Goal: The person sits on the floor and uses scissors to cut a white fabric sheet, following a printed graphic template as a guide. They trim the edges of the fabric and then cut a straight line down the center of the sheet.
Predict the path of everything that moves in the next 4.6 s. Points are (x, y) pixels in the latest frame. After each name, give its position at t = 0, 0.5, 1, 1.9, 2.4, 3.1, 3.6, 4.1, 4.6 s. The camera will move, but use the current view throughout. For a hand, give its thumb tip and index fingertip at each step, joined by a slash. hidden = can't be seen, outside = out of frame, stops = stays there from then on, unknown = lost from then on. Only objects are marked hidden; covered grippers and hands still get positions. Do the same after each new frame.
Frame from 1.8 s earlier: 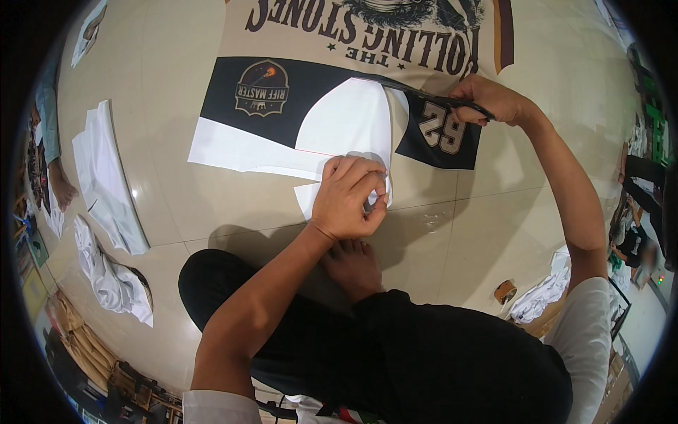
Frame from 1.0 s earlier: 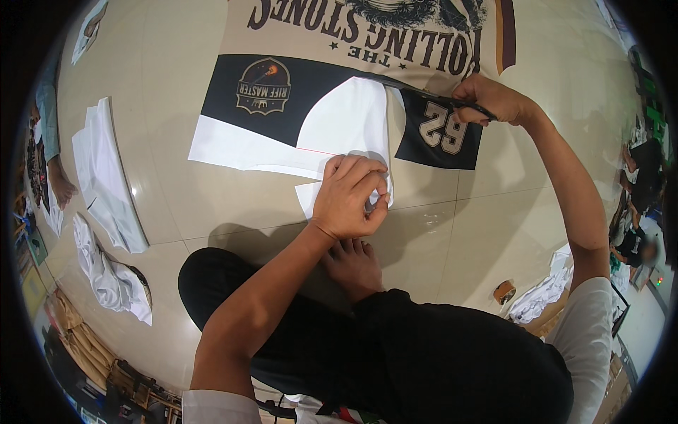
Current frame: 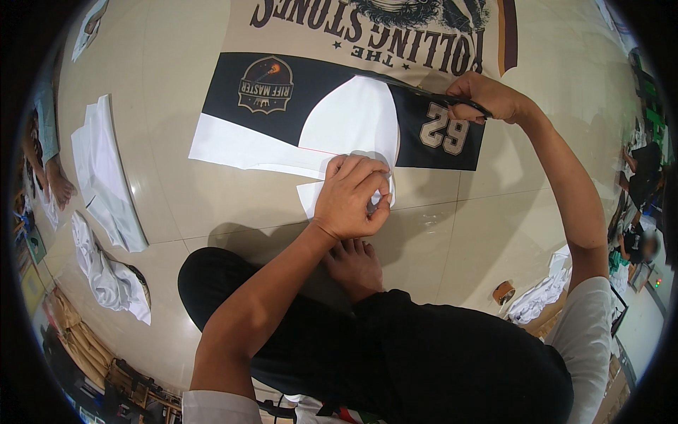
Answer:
black scissors: (427, 93) (426, 93) (421, 90) (419, 89) (418, 88) (417, 88) (504, 28) (528, 66) (466, 211)
Rolling Stones printed fabric sheet: (369, 40) (368, 39) (368, 39) (368, 39) (367, 38) (368, 38) (374, 35) (425, 45) (435, 103)
left hand: (382, 198)/(379, 194) (384, 198)/(379, 194) (384, 198)/(379, 194) (385, 198)/(380, 194) (385, 198)/(380, 194) (385, 198)/(380, 194) (389, 185)/(377, 147) (367, 166)/(364, 108) (267, 145)/(288, 89)
right hand: (452, 116)/(462, 120) (451, 115)/(462, 119) (445, 112)/(452, 116) (439, 110)/(452, 114) (437, 109)/(446, 114) (436, 111)/(450, 114) (489, 35)/(503, 36) (515, 72)/(533, 77) (449, 228)/(470, 221)

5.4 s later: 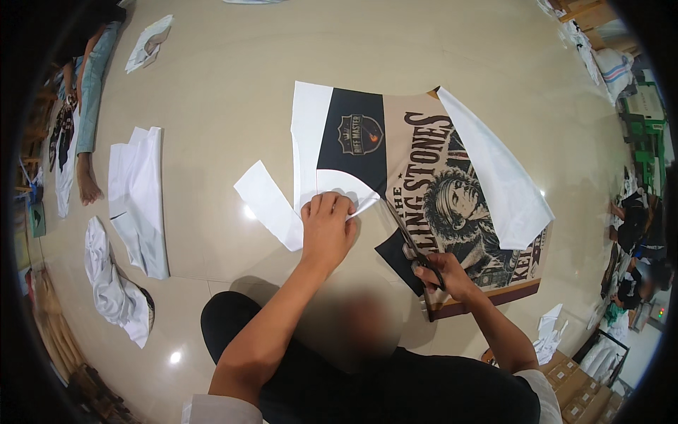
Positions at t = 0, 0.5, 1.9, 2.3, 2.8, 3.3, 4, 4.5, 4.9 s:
black scissors: (413, 248) (408, 234) (405, 223) (404, 223) (407, 219) stops
right hand: (412, 269)/(422, 277) (409, 253)/(422, 264) (405, 241)/(418, 251) (405, 241)/(416, 252) (409, 240)/(420, 248) (412, 239)/(425, 246) (415, 239)/(430, 247) stops

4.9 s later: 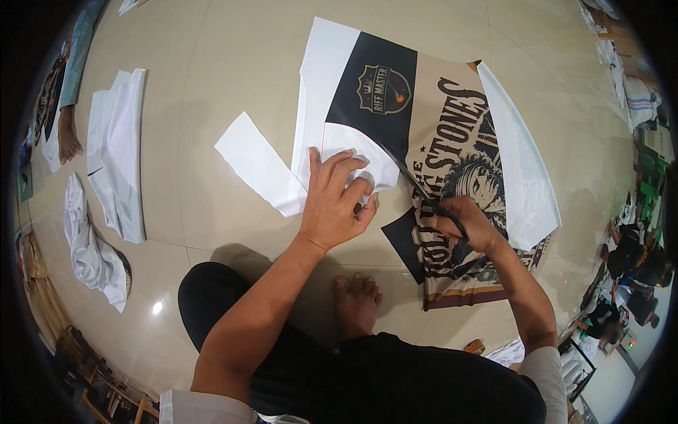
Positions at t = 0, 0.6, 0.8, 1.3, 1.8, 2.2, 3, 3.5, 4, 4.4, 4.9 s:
black scissors: (425, 195) (421, 192) (421, 191) (421, 186) (418, 182) (417, 177) (418, 174) (421, 170) (419, 163) (417, 160) (420, 158)
Rolling Stones printed fabric sheet: (445, 169) (444, 167) (444, 167) (445, 165) (445, 163) (445, 162) (444, 157) stops
right hand: (429, 221)/(441, 232) (425, 216)/(433, 226) (426, 216)/(433, 227) (424, 211)/(432, 219) (423, 208)/(432, 216) (421, 202)/(432, 210) (424, 196)/(435, 205) (433, 195)/(442, 201) (428, 185)/(441, 192) (429, 184)/(437, 190) (432, 181)/(442, 185)

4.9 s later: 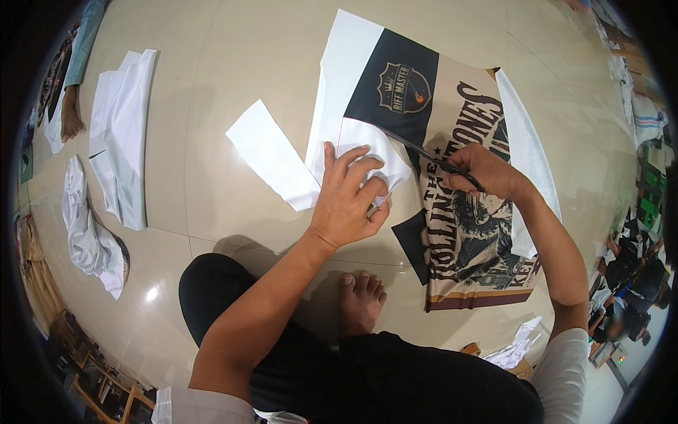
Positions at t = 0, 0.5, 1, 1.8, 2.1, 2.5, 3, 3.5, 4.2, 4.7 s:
black scissors: (434, 159) (434, 155) (430, 150) (428, 145) (428, 143) (428, 142) (424, 139) (422, 136) (421, 133) (416, 130)
right hand: (445, 184)/(453, 188) (440, 175)/(451, 182) (441, 171)/(451, 177) (439, 166)/(453, 169) (438, 164)/(452, 168) (441, 162)/(457, 166) (438, 160)/(449, 162) (433, 158)/(450, 160) (434, 153)/(447, 155) (430, 148)/(443, 151)

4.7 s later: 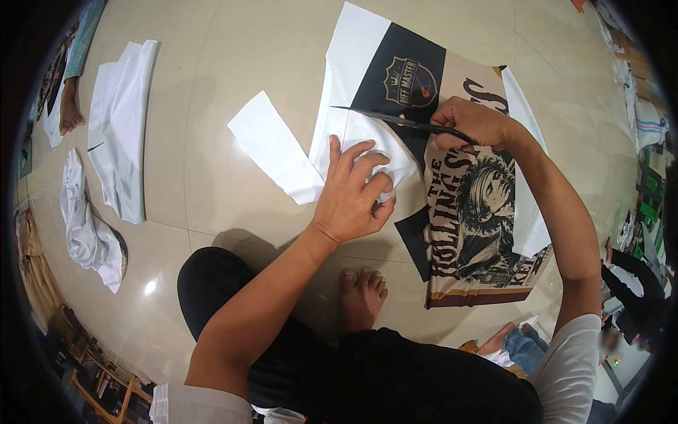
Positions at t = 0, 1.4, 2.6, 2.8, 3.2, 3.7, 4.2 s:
black scissors: (422, 126) (541, 209) (383, 234) (393, 236) (385, 237) (373, 223) (370, 221)
Rolling Stones printed fabric sheet: (457, 156) (464, 166) (489, 164) (491, 164) (493, 170) stops
left hand: (385, 195)/(382, 189) (352, 138)/(349, 90) (349, 167)/(336, 160) (354, 165)/(335, 164) (358, 168)/(345, 187) (362, 173)/(350, 191) (363, 176)/(353, 193)
right hand: (436, 145)/(448, 149) (519, 202)/(532, 215) (384, 277)/(368, 255) (376, 273)/(372, 265) (375, 256)/(375, 272) (364, 244)/(364, 262) (360, 240)/(357, 255)

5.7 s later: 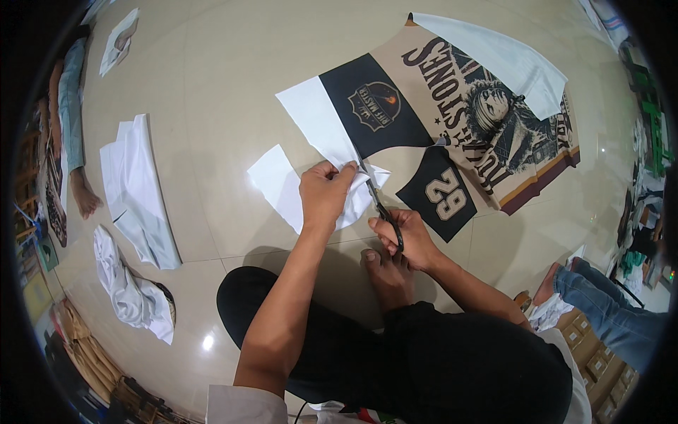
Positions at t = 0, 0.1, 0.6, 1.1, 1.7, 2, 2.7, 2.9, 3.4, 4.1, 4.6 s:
black scissors: (377, 199) (377, 196) (376, 193) (376, 191) (372, 182) (372, 181) (372, 182) (372, 181) (369, 172) (367, 170) (366, 165)
right hand: (369, 220)/(380, 233) (369, 216)/(379, 230) (368, 209)/(378, 224) (368, 211)/(378, 223) (364, 201)/(375, 212) (363, 199)/(375, 211) (364, 200)/(375, 213) (363, 199)/(374, 212) (359, 184)/(372, 203) (358, 183)/(372, 201) (356, 177)/(372, 196)

